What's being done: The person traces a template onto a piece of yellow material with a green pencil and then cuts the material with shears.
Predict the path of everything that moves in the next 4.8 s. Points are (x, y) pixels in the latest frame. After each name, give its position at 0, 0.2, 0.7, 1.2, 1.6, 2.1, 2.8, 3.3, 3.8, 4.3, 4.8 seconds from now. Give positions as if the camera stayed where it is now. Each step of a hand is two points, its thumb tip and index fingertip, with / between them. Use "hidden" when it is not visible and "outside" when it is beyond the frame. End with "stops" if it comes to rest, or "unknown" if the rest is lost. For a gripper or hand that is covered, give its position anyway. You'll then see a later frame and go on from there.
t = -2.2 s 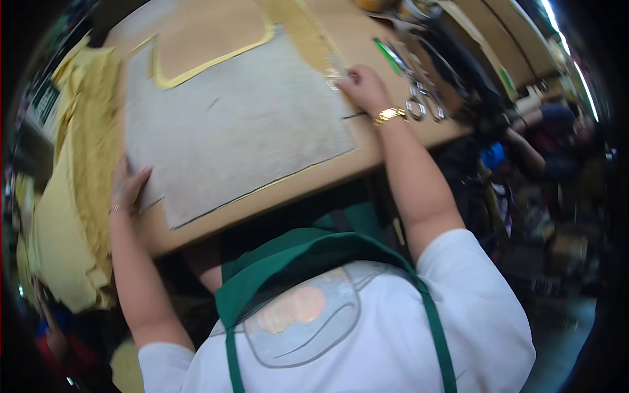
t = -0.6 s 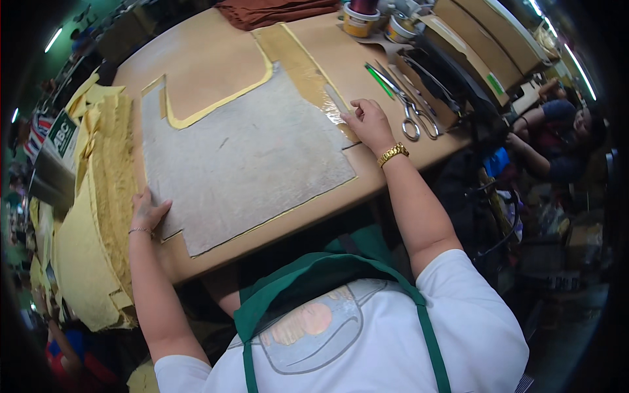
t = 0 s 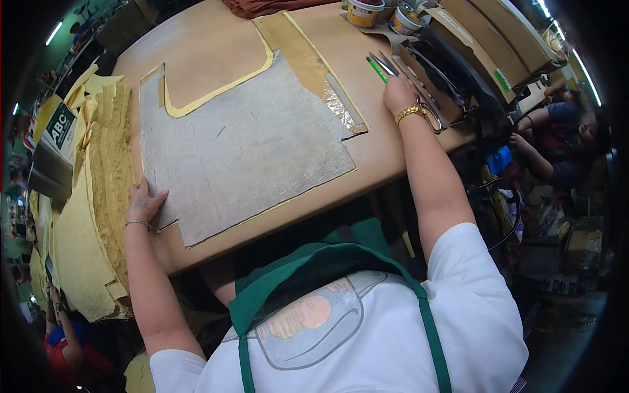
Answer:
green pencil: (377, 70) (375, 70) (192, 188) (166, 212) (171, 208) (228, 196) (210, 238) (373, 149) (210, 236) (251, 205) (376, 115)
left hand: (165, 194)/(141, 178) (164, 196)/(141, 183) (161, 216)/(149, 175) (170, 218)/(155, 171) (168, 219)/(154, 171) (162, 223)/(148, 174) (214, 212)/(194, 159) unknown
right hand: (391, 84)/(389, 84) (384, 86)/(385, 83) (189, 207)/(194, 199) (168, 224)/(172, 217) (173, 219)/(179, 215) (219, 208)/(225, 202) (209, 241)/(210, 235) (364, 161)/(369, 158) (206, 242)/(212, 234) (244, 219)/(250, 214) (363, 117)/(368, 118)

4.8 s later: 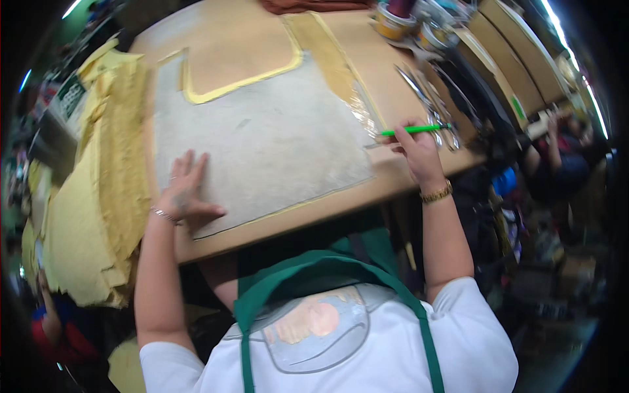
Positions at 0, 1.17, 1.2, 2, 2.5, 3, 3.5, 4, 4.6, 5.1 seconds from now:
green pencil: (413, 130) (156, 180) (156, 176) (173, 43) (153, 179) (154, 152) (168, 42) (150, 158) (154, 181) (163, 67)
left hand: (219, 215)/(201, 155) (239, 105)/(207, 96) (240, 105)/(208, 95) unknown
right hand: (395, 130)/(399, 131) (158, 200)/(164, 189) (159, 197)/(164, 186) (166, 53)/(169, 50) (156, 197)/(160, 190) (156, 169)/(160, 163) (165, 41)/(167, 39) (155, 176)/(156, 169) (158, 200)/(158, 193) (161, 72)/(163, 68)

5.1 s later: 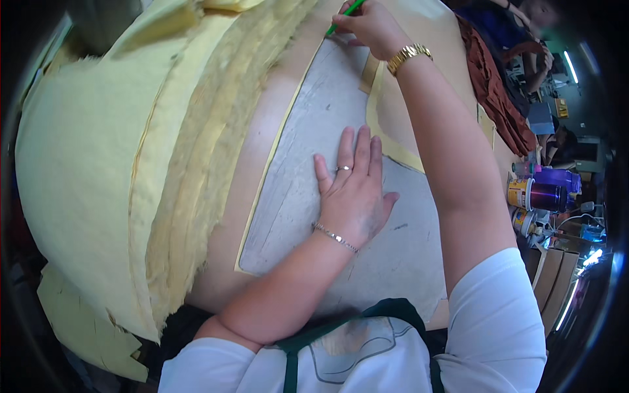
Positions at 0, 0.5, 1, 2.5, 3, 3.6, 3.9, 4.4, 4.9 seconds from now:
green pencil: (345, 15) (418, 56) (434, 174) outside (420, 31) (372, 149) (423, 52) (393, 52) (471, 189)
left hand: (392, 195)/(373, 141) (385, 198)/(367, 142) (344, 77)/(345, 58) (363, 39)/(359, 24) (362, 40)/(358, 24) (360, 38)/(355, 22) (361, 37)/(357, 21) (360, 38)/(356, 20) (351, 36)/(347, 19)
right hand: (336, 17)/(344, 16) (405, 45)/(399, 50) (431, 166)/(424, 168) outside (412, 23)/(409, 25) (368, 141)/(371, 131) (413, 43)/(409, 45) (383, 55)/(386, 52) (455, 186)/(452, 186)

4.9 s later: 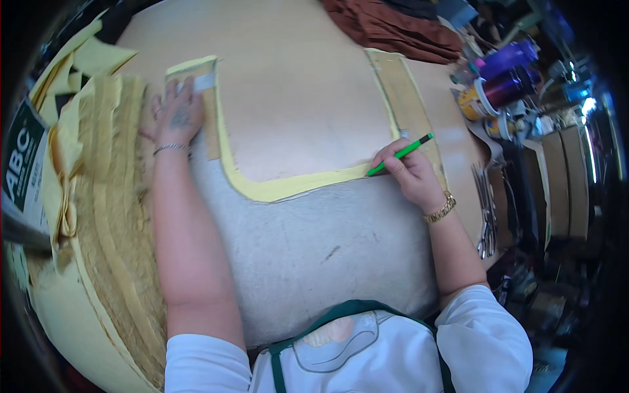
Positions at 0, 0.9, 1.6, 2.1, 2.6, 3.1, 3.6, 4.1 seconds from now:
green pencil: (399, 155) (404, 124) (388, 44) (243, 91) (291, 193) (401, 89) (396, 40) (374, 31)
left hand: (196, 94)/(187, 79) (398, 239)/(403, 205) (402, 241)/(407, 210) (407, 223)/(408, 202) (412, 232)/(410, 193) (399, 239)/(406, 207) (402, 241)/(409, 208) (380, 102)/(377, 87)
right hand: (377, 165)/(377, 166) (391, 138)/(393, 134) (369, 41)/(371, 42) (225, 105)/(228, 104) (279, 205)/(281, 198) (391, 103)/(394, 103) (385, 33)/(382, 37) (362, 30)/(364, 35)

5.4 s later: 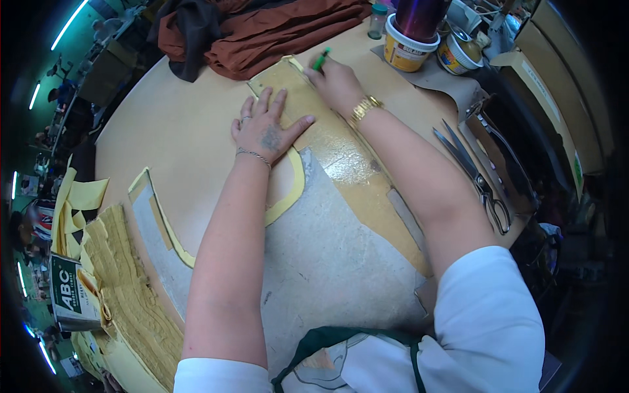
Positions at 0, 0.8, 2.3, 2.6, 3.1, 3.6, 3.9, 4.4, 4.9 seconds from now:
gray U-shaped template: (295, 280) (295, 280) (295, 280) (295, 280) (287, 270) (332, 284) (340, 281) (336, 283) (343, 258)
green pencil: (319, 61) (405, 151) (454, 246) (470, 235) (417, 183) (462, 230) (466, 214) (430, 194) (442, 170)
yellow U-shaped fabric piece: (282, 204) (282, 204) (282, 204) (282, 204) (282, 204) (282, 204) (296, 216) (297, 225) (170, 378)
left hand: (312, 123)/(281, 91) (307, 117)/(279, 88) (381, 227)/(361, 185) (381, 220)/(364, 181) (209, 323)/(194, 317) (210, 327)/(197, 322) (206, 322)/(184, 323) (189, 330)/(187, 313) unknown
right hand: (308, 73)/(314, 71) (384, 157)/(389, 156) (437, 255)/(440, 248) (456, 243)/(454, 240) (407, 201)/(418, 198) (455, 244)/(461, 226) (463, 233)/(472, 218) (428, 209)/(440, 197) (437, 182)/(449, 165)

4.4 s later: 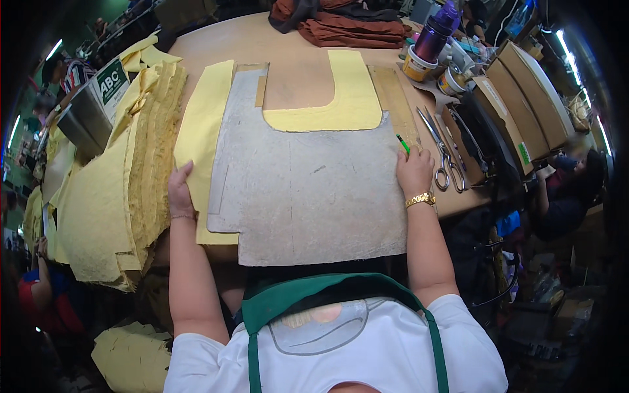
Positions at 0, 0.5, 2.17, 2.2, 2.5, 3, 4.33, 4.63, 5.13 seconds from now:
gray U-shaped template: (316, 190) (325, 179) (308, 191) stops
green pencil: (404, 145) (417, 139) (390, 134) (391, 135) stops
yellow U-shaped fabric piece: (314, 118) (146, 174) hidden hidden hidden hidden hidden hidden hidden
crumpled yellow fabric scrap: (139, 93) hidden (141, 86) (144, 84) (148, 81) (140, 87) (133, 94) (137, 92) (133, 97)
left hand: (186, 162)/(192, 153) (34, 192)/(41, 161) (136, 95)/(126, 83) (137, 86)/(129, 72) (138, 94)/(139, 89) (144, 100)/(134, 89) (128, 114)/(126, 89) (122, 108)/(131, 78) (113, 109)/(128, 79)
right hand: (401, 155)/(411, 152) (411, 144)/(422, 139) (391, 143)/(398, 142) stops

